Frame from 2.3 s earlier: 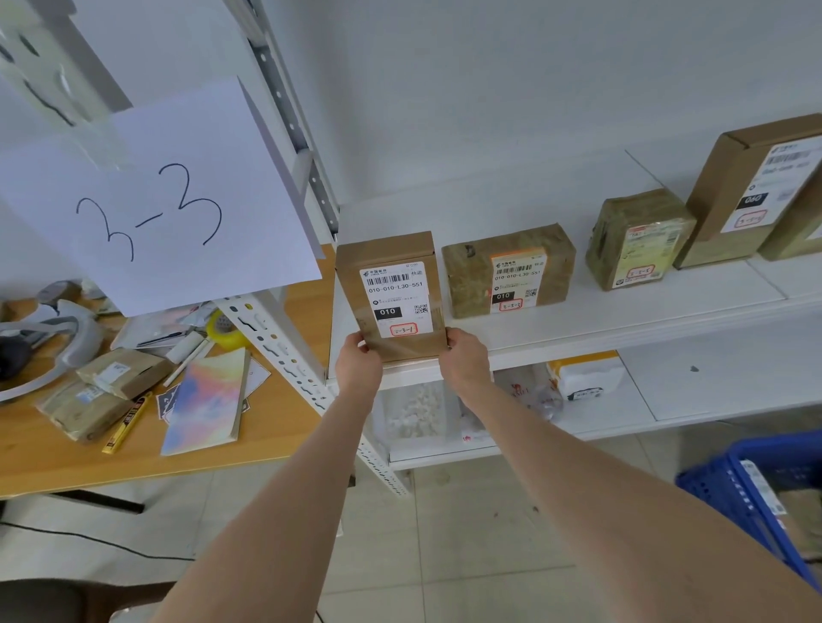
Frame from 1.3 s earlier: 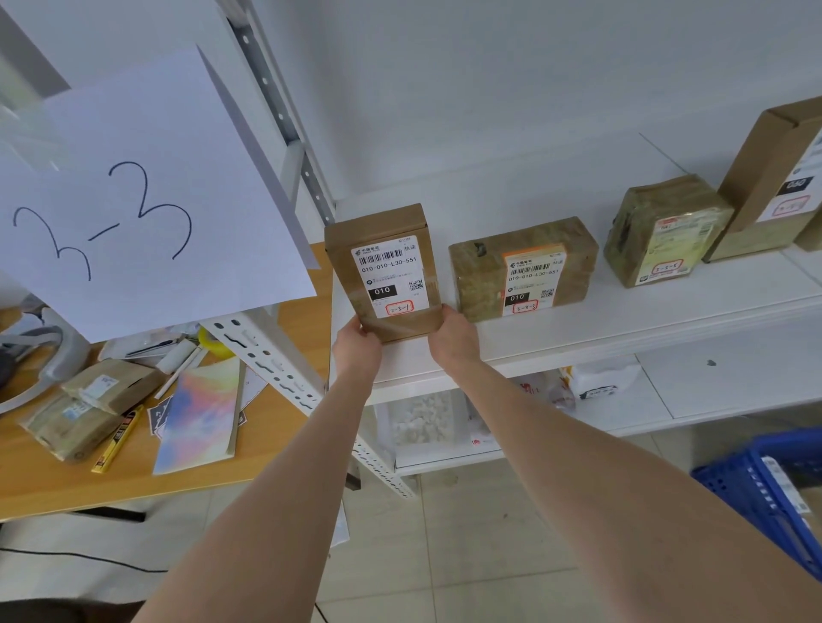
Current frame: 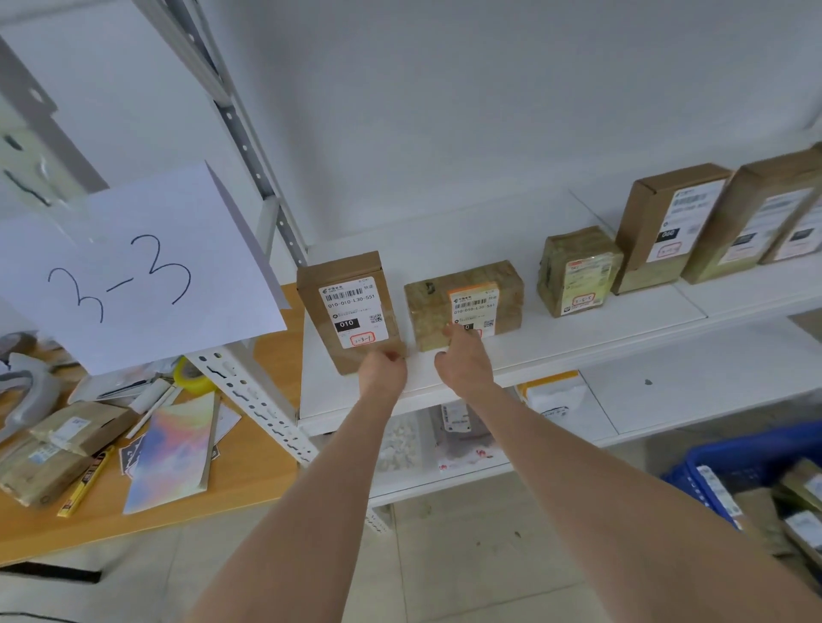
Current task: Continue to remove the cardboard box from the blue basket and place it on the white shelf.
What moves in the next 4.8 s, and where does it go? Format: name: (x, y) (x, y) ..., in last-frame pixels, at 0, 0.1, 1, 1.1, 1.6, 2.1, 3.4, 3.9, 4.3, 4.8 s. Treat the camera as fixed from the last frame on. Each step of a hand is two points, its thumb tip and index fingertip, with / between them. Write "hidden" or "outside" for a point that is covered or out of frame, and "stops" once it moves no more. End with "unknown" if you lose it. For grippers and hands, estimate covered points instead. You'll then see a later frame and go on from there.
left hand: (392, 362)/(397, 362) (422, 345)/(422, 341) (818, 340)/(799, 323) outside outside outside outside outside outside/(817, 487) outside
right hand: (445, 354)/(447, 330) (469, 346)/(468, 320) outside outside outside outside outside outside outside outside

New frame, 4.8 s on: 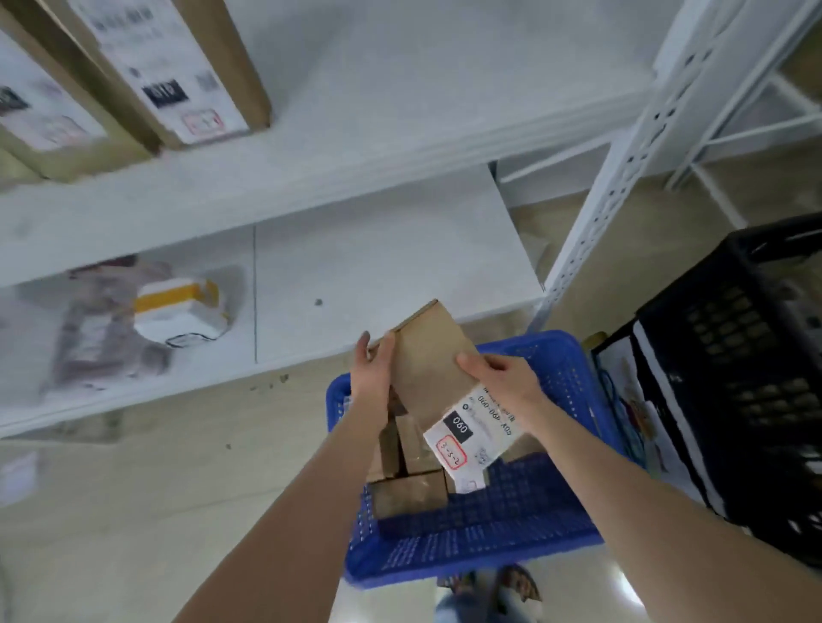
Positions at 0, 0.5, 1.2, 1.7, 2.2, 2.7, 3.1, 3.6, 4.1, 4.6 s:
flat wide cardboard box with 060 label: (447, 385) (300, 371) outside hidden hidden hidden hidden hidden hidden hidden
left hand: (392, 333)/(379, 335) (143, 352)/(184, 356) outside outside outside outside outside unknown
right hand: (457, 352)/(460, 366) (404, 357)/(419, 352) (268, 386)/(316, 323) (214, 392)/(259, 318) outside outside outside unknown

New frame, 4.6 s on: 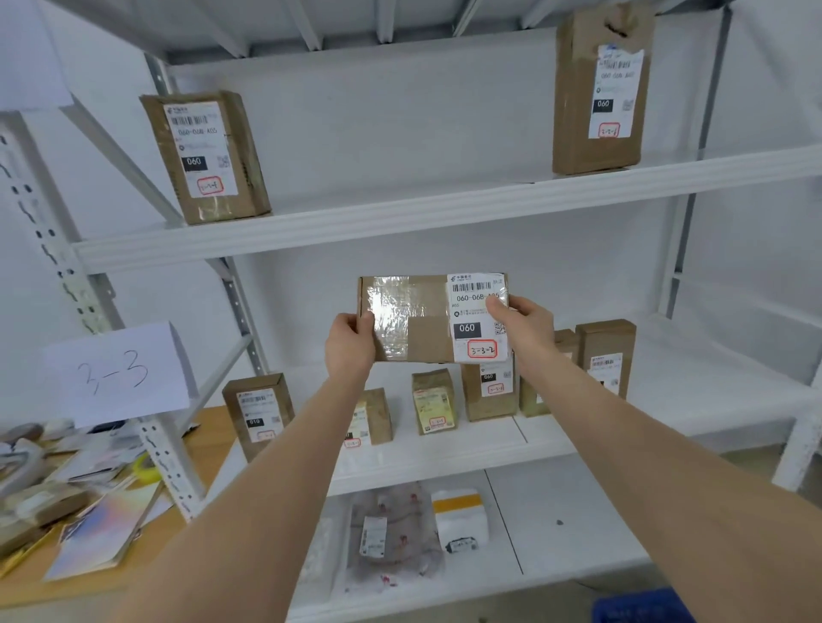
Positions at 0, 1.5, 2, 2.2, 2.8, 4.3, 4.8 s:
flat wide cardboard box with 060 label: (433, 317) (359, 390) (364, 398) (371, 411) (353, 439) (366, 422) (366, 424)
left hand: (364, 309)/(361, 317) (296, 372)/(301, 380) (299, 385)/(306, 375) (309, 409)/(317, 397) (305, 434)/(312, 438) (327, 429)/(326, 425) (324, 434)/(323, 427)
right hand: (488, 298)/(495, 296) (391, 374)/(391, 373) (399, 391)/(400, 379) (404, 407)/(402, 398) (385, 429)/(386, 429) (396, 439)/(407, 419) (397, 445)/(404, 428)

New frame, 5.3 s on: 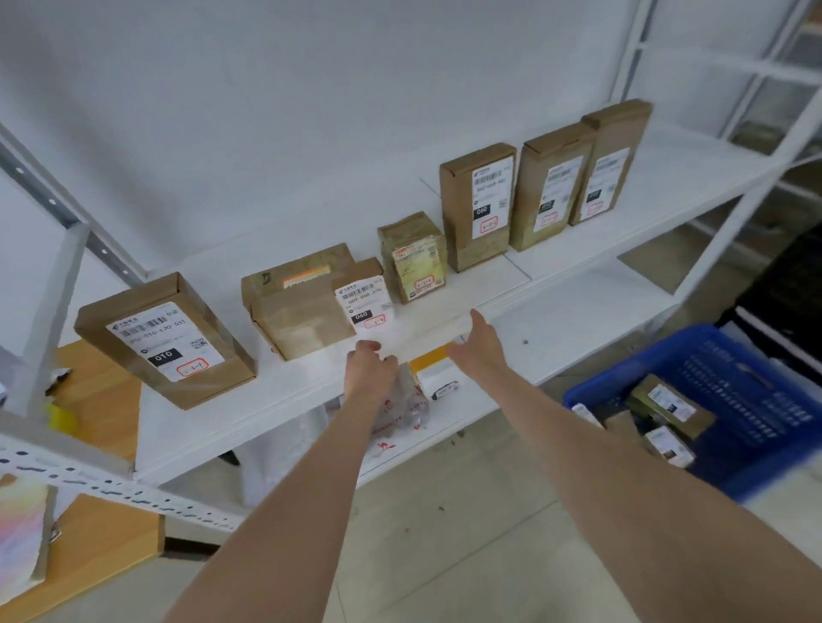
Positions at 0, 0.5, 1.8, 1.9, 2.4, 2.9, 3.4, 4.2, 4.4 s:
tape-wrapped flat brown parcel with 010 label: (672, 406) (672, 406) (672, 406) (672, 406) (666, 406) (710, 392) (777, 320) (811, 235) (779, 238)
left hand: (385, 358)/(376, 345) (703, 355)/(669, 333) (728, 384)/(710, 381) (715, 395)/(699, 393) (688, 417)/(678, 419) (727, 389)/(702, 401) (798, 316)/(759, 324) outside/(797, 247) outside/(764, 251)
right hand: (452, 345)/(476, 308) (741, 366)/(762, 335) (746, 378)/(750, 373) (730, 389)/(733, 386) (687, 409)/(690, 403) (732, 388)/(737, 392) (820, 300)/(791, 323) outside outside

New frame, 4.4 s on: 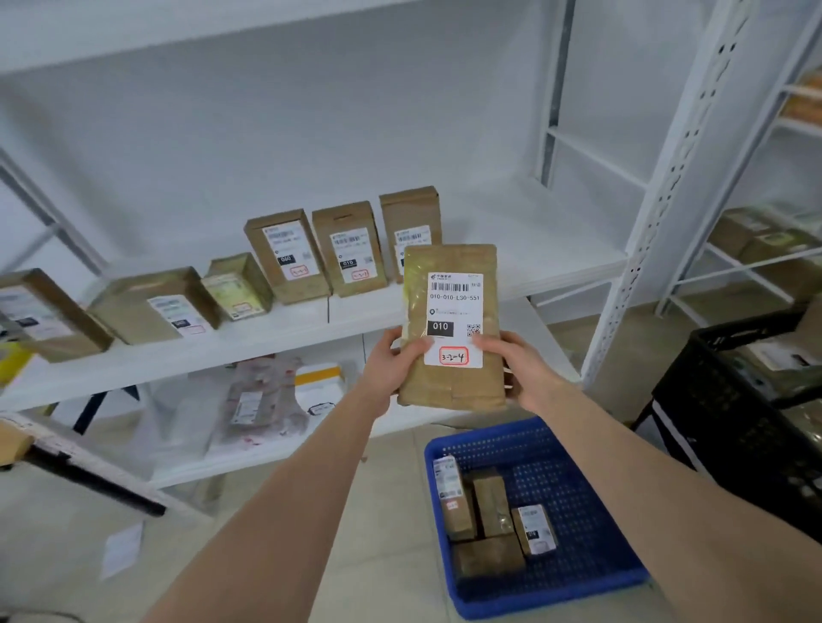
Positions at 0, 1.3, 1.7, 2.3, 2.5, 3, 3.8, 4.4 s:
tape-wrapped flat brown parcel with 010 label: (452, 326) (185, 180) outside outside outside outside outside outside
left hand: (432, 341)/(414, 333) (111, 191)/(121, 194) outside outside outside outside outside outside
right hand: (469, 341)/(479, 333) (196, 193)/(239, 181) outside/(28, 32) outside outside outside outside outside

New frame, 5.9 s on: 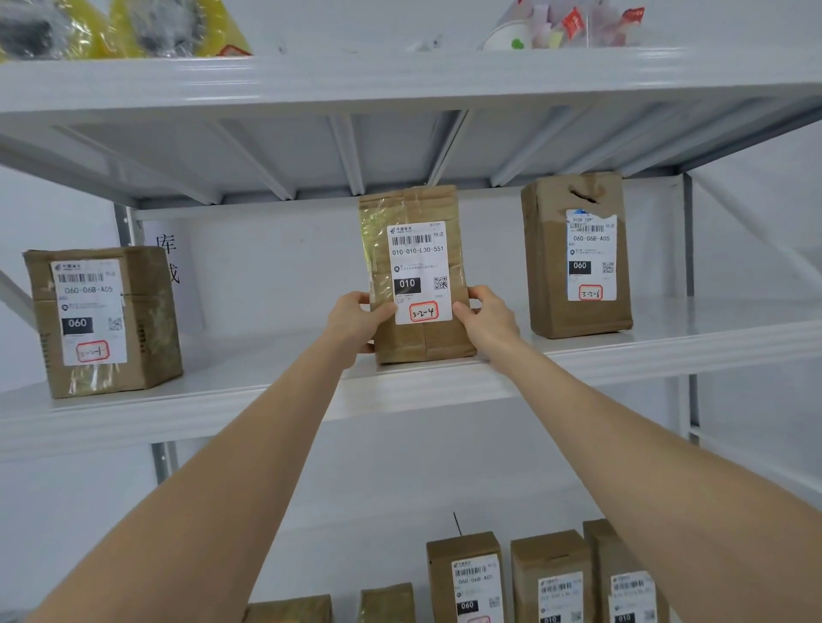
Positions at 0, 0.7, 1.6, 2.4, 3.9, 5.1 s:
left hand: (396, 305)/(378, 301) (403, 311)/(387, 302) (405, 312)/(389, 302) (397, 311)/(375, 303) outside outside
right hand: (457, 298)/(460, 292) (465, 299)/(470, 298) (463, 300)/(468, 300) (465, 304)/(484, 287) outside outside

